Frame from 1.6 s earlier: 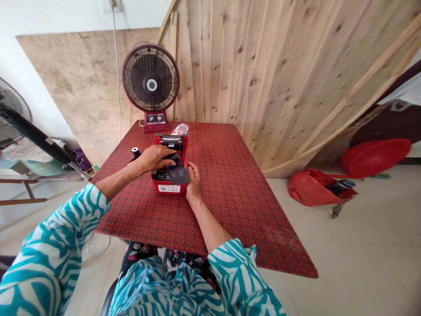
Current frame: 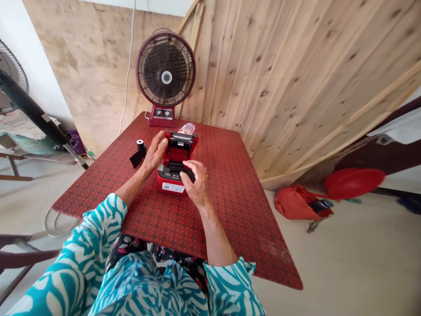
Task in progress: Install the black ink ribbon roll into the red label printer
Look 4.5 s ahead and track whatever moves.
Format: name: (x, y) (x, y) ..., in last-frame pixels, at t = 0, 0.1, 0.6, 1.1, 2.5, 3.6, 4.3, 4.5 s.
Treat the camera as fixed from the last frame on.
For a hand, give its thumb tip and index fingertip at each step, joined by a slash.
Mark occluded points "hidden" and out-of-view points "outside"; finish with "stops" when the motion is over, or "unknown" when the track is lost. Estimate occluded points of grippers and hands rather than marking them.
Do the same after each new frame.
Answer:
left hand: (166, 140)/(166, 132) (167, 141)/(167, 132) (164, 141)/(167, 133) (160, 140)/(167, 140) (164, 161)/(165, 147) (160, 168)/(163, 146) (160, 166)/(163, 151) (160, 167)/(164, 150)
right hand: (182, 173)/(181, 164) (182, 171)/(179, 167) (182, 175)/(178, 176) (178, 182)/(175, 185) (190, 165)/(193, 155) (204, 163)/(199, 158) stops

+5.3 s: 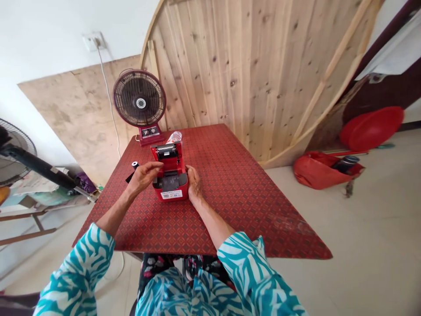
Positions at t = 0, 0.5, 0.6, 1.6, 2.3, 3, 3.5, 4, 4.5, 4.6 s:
black ink ribbon roll: (170, 175) (171, 172) (172, 172) (147, 164) stops
black ink ribbon roll: (136, 167) (136, 167) (136, 167) hidden (137, 169) (134, 165) (152, 169) (167, 170) (169, 173) (169, 173)
left hand: (162, 171)/(164, 166) (174, 175)/(175, 173) (174, 175)/(175, 174) (146, 165)/(147, 161) (135, 170)/(133, 163) (138, 167)/(132, 163) (153, 167)/(159, 165) (169, 174)/(172, 168) (171, 175)/(174, 173) (172, 174)/(175, 175)

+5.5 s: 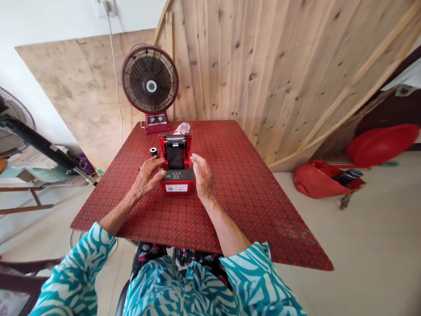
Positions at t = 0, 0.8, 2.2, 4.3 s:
left hand: (165, 171)/(166, 162) (170, 156)/(166, 149) (161, 132)/(166, 135) unknown
right hand: (194, 162)/(190, 156) (188, 164)/(187, 157) (175, 182)/(173, 185) (191, 163)/(188, 156)

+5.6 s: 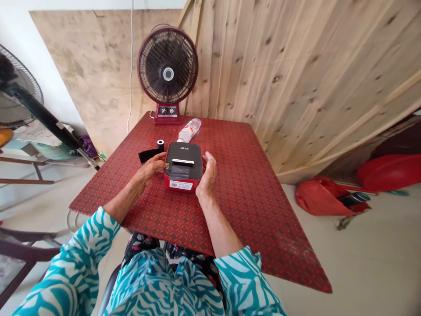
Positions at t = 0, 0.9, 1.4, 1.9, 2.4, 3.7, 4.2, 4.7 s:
black ink ribbon roll: hidden (180, 160) (193, 158) (194, 160) (190, 163) (155, 130) (148, 146) (149, 146)
left hand: (168, 166)/(170, 155) (172, 160)/(176, 153) (177, 157)/(187, 154) (197, 151)/(184, 153) (192, 154)/(188, 157) (146, 135)/(149, 127) (147, 149)/(147, 144) (153, 143)/(154, 135)
right hand: (210, 158)/(204, 152) (206, 165)/(198, 160) (205, 164)/(196, 159) (204, 163)/(196, 159) (201, 164)/(195, 158) unknown

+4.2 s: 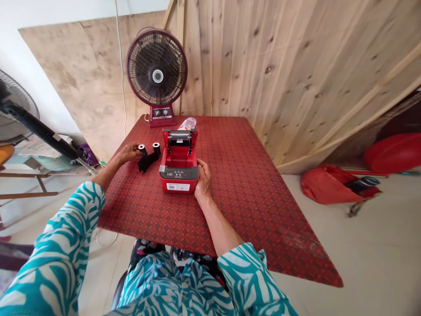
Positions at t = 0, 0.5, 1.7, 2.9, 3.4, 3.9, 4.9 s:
black ink ribbon roll: (157, 149) (157, 149) (170, 152) (180, 159) (178, 162) stops
left hand: (144, 154)/(143, 149) (149, 147)/(149, 139) (172, 152)/(169, 144) (179, 163)/(183, 156) (181, 162)/(184, 161) (160, 136)/(160, 131) (163, 136)/(167, 129)
right hand: (198, 165)/(194, 160) (199, 165)/(194, 160) (197, 165)/(194, 160) (197, 164)/(193, 159) (197, 164)/(192, 159) (185, 170)/(184, 161) (180, 177)/(180, 182)

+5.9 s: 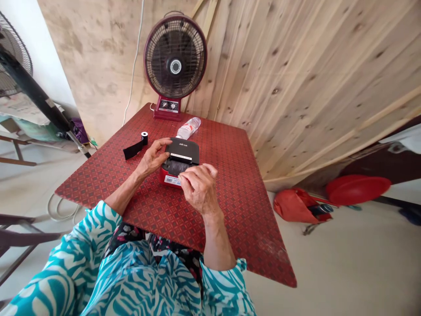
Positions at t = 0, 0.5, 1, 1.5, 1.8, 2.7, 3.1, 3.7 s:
black ink ribbon roll: hidden hidden hidden hidden (182, 162) (180, 157) (179, 153) (151, 122)
left hand: (169, 155)/(171, 144) (167, 155)/(167, 138) (166, 159)/(171, 144) (163, 162)/(168, 140) (165, 162)/(167, 141) (182, 161)/(185, 157) (177, 157)/(182, 155) (151, 126)/(150, 116)
right hand: (181, 176)/(179, 179) (196, 160)/(198, 152) (203, 162)/(198, 155) (201, 166)/(198, 160) (202, 166)/(199, 160) (199, 164)/(194, 159) stops

